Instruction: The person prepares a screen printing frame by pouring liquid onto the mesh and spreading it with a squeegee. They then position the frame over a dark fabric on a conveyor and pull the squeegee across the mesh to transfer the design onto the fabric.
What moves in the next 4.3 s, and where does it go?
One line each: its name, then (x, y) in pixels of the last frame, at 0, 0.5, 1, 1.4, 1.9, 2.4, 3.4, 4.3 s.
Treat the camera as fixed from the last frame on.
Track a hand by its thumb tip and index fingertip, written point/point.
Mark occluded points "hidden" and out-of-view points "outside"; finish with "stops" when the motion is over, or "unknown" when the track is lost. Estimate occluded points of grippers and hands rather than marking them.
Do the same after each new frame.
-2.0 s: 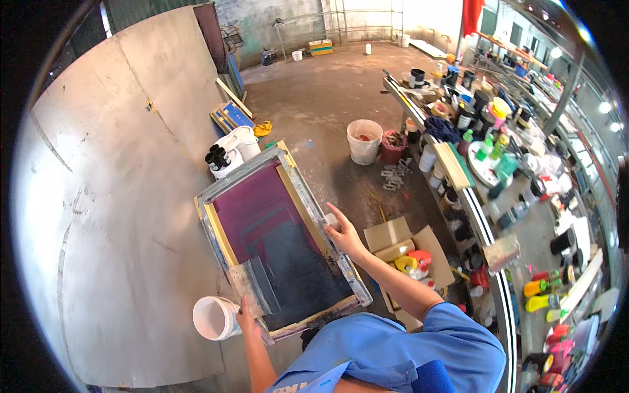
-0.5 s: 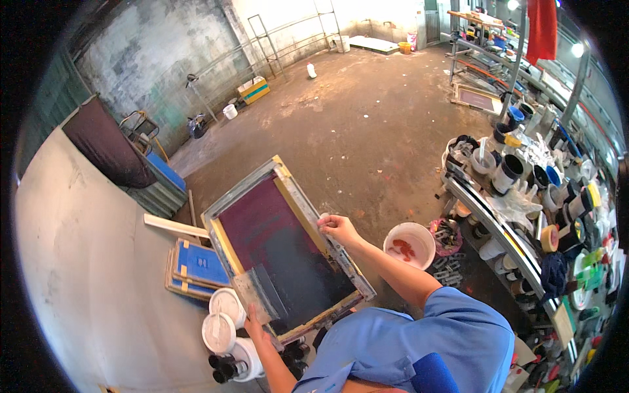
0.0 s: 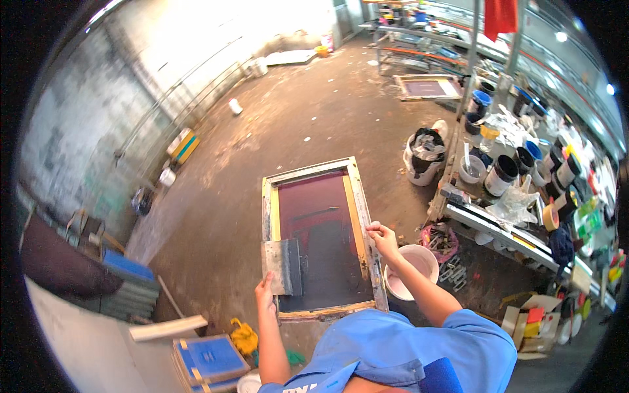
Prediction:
screen printing frame with purple mesh and dark ink: (319, 239) (369, 162) (394, 152) (400, 148) (410, 146) (415, 149) (413, 143) (413, 143)
wooden-handled squeegee: (281, 267) (325, 176) (368, 143) (373, 137) (385, 133) (388, 138) (395, 133) (421, 149)
clear plastic bottle with white cap and yellow liquid: (490, 131) (490, 131) (490, 131) (490, 131) (490, 131) (490, 131) (418, 166) (399, 192)
left hand: (271, 272)/(274, 276) (316, 172)/(317, 180) (360, 136)/(357, 144) (368, 130)/(367, 138) (380, 128)/(378, 135) (382, 132)/(381, 138) (387, 138)/(390, 132) (411, 139)/(422, 144)
right hand: (368, 230)/(365, 227) (411, 176)/(410, 174) (427, 175)/(427, 174) (425, 178)/(426, 178) (427, 172)/(428, 174) (482, 142)/(500, 152) (412, 162)/(434, 168) (394, 182)/(411, 192)

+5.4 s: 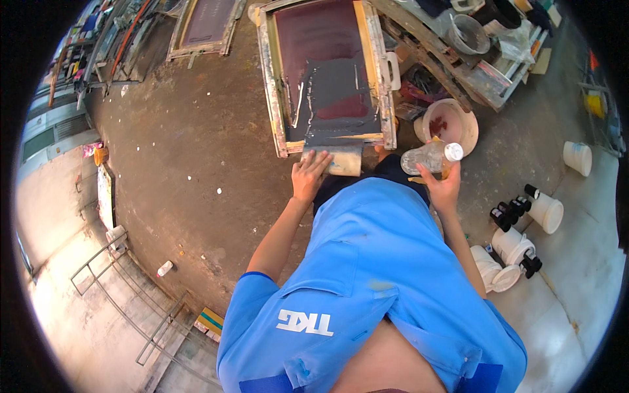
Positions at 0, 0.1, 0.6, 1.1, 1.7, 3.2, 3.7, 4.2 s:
wooden-handled squeegee: (334, 160) (331, 158) (314, 75) (294, 111) (348, 102) (316, 102) (304, 100) (273, 113)
clear plastic bottle with white cap and yellow liquid: (429, 158) (432, 156) (444, 160) (429, 152) (411, 119) (388, 117) (393, 124) (369, 121)
left hand: (325, 172)/(330, 155) (318, 169)/(324, 152) (296, 88)/(304, 72) (291, 131)/(286, 120) (351, 119)/(346, 111) (321, 113)/(316, 109) (309, 116)/(304, 112) (281, 125)/(273, 120)
right hand: (419, 165)/(436, 147) (422, 162)/(440, 145) (435, 166)/(455, 148) (419, 161)/(435, 142) (405, 136)/(416, 105) (395, 129)/(385, 105) (401, 135)/(390, 110) (380, 130)/(368, 113)

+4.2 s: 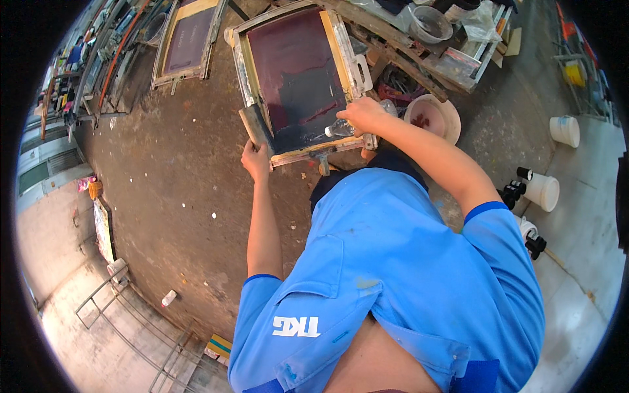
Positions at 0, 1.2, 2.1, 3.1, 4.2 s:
wooden-handled squeegee: (255, 131) (310, 107) (308, 102) (313, 102) (316, 98)
clear plastic bottle with white cap and yellow liquid: (348, 127) (376, 122) (370, 106) (364, 115) (373, 93)
left hand: (264, 142)/(257, 138) (316, 121)/(310, 118) (316, 115)/(311, 112) (320, 115)/(314, 111) (323, 111)/(318, 109)
right hand: (360, 134)/(346, 119) (384, 135)/(372, 109) (377, 121)/(368, 92) (370, 131)/(362, 98) (376, 110)/(374, 76)

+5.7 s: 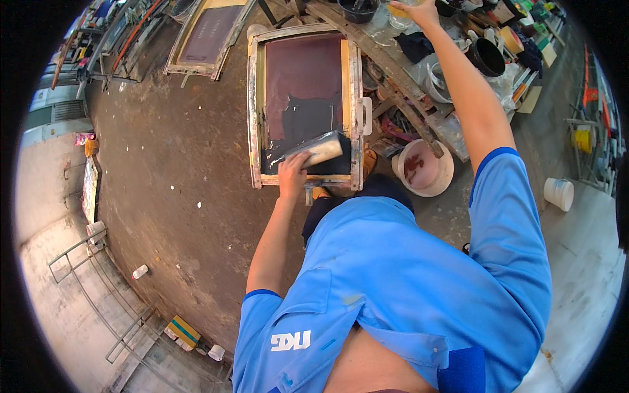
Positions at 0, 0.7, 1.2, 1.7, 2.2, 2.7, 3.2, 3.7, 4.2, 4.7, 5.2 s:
screen printing frame with purple mesh and dark ink: (305, 106) (305, 106) (305, 106) (305, 106) (303, 107) (228, 122) (130, 104) (110, 111) (119, 39) outside outside
wooden-handled squeegee: (314, 152) (285, 144) (287, 137) (301, 130) (261, 146) (198, 150) (124, 147) (114, 164) (106, 77) outside outside
left hand: (302, 170)/(308, 153) (293, 157)/(290, 150) (291, 153)/(288, 146) (300, 146)/(297, 140) (247, 146)/(255, 150) (180, 154)/(193, 153) (117, 151)/(123, 155) (106, 169)/(114, 165) (99, 80)/(107, 80) outside outside
right hand: (396, 2)/outside (401, 174)/(416, 162) (386, 201)/(393, 189) (366, 117)/(380, 105) (366, 99)/(369, 94) (329, 118)/(333, 112) (182, 78)/(186, 67) (125, 85)/(126, 85) (141, 27)/(142, 28) outside outside

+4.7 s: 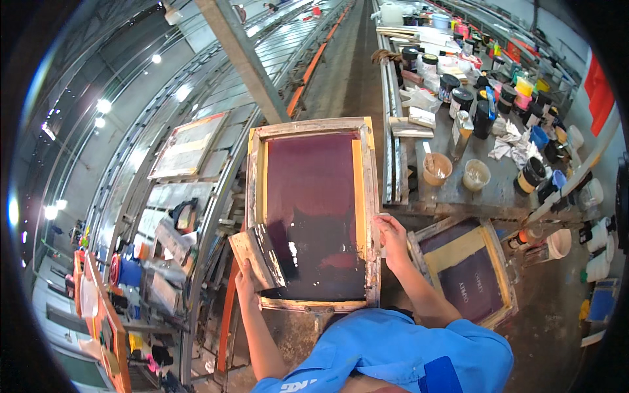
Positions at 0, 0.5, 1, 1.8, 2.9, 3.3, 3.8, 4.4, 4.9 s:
screen printing frame with purple mesh and dark ink: (313, 214) (330, 125) (354, 79) (314, 46) (309, 43) (311, 34) (315, 31) (306, 31) (309, 31)
wooden-handled squeegee: (257, 258) (282, 154) (320, 90) (284, 51) (287, 38) (292, 29) (301, 27) (298, 27) (311, 24)
left hand: (245, 262)/(253, 263) (274, 149)/(280, 159) (312, 83)/(315, 95) (281, 47)/(283, 55) (289, 35)/(288, 42) (293, 27)/(293, 33) (299, 23)/(299, 29) (298, 24)/(298, 30) (309, 20)/(310, 27)
right hand: (377, 221)/(375, 220) (380, 123)/(380, 123) (392, 75)/(391, 77) (330, 41)/(330, 42) outside outside outside (339, 1)/(330, 4) (314, 23)/(313, 22)

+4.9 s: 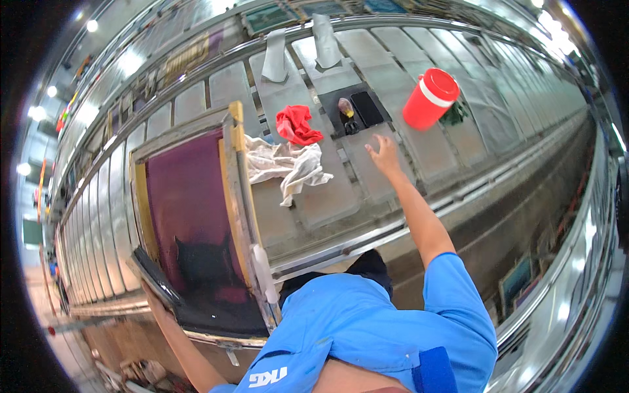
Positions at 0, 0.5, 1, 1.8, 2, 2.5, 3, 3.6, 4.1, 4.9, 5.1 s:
screen printing frame with purple mesh and dark ink: (200, 231) (213, 250) (229, 272) (232, 262) (235, 260) (233, 261) (234, 263) (219, 268) (220, 252) (231, 251) (233, 253)
wooden-handled squeegee: (154, 279) (177, 311) (212, 349) (211, 340) (212, 337) (211, 337) (215, 339) (197, 336) (191, 320) (201, 329) (205, 329)
right hand: (366, 146)/(374, 133) (367, 132)/(367, 117) (375, 137)/(370, 127) (371, 133)/(369, 118) (370, 134)/(370, 117) (370, 130)/(369, 115) (368, 116)/(368, 106) (380, 136)/(375, 126) (375, 128)/(374, 117) stops

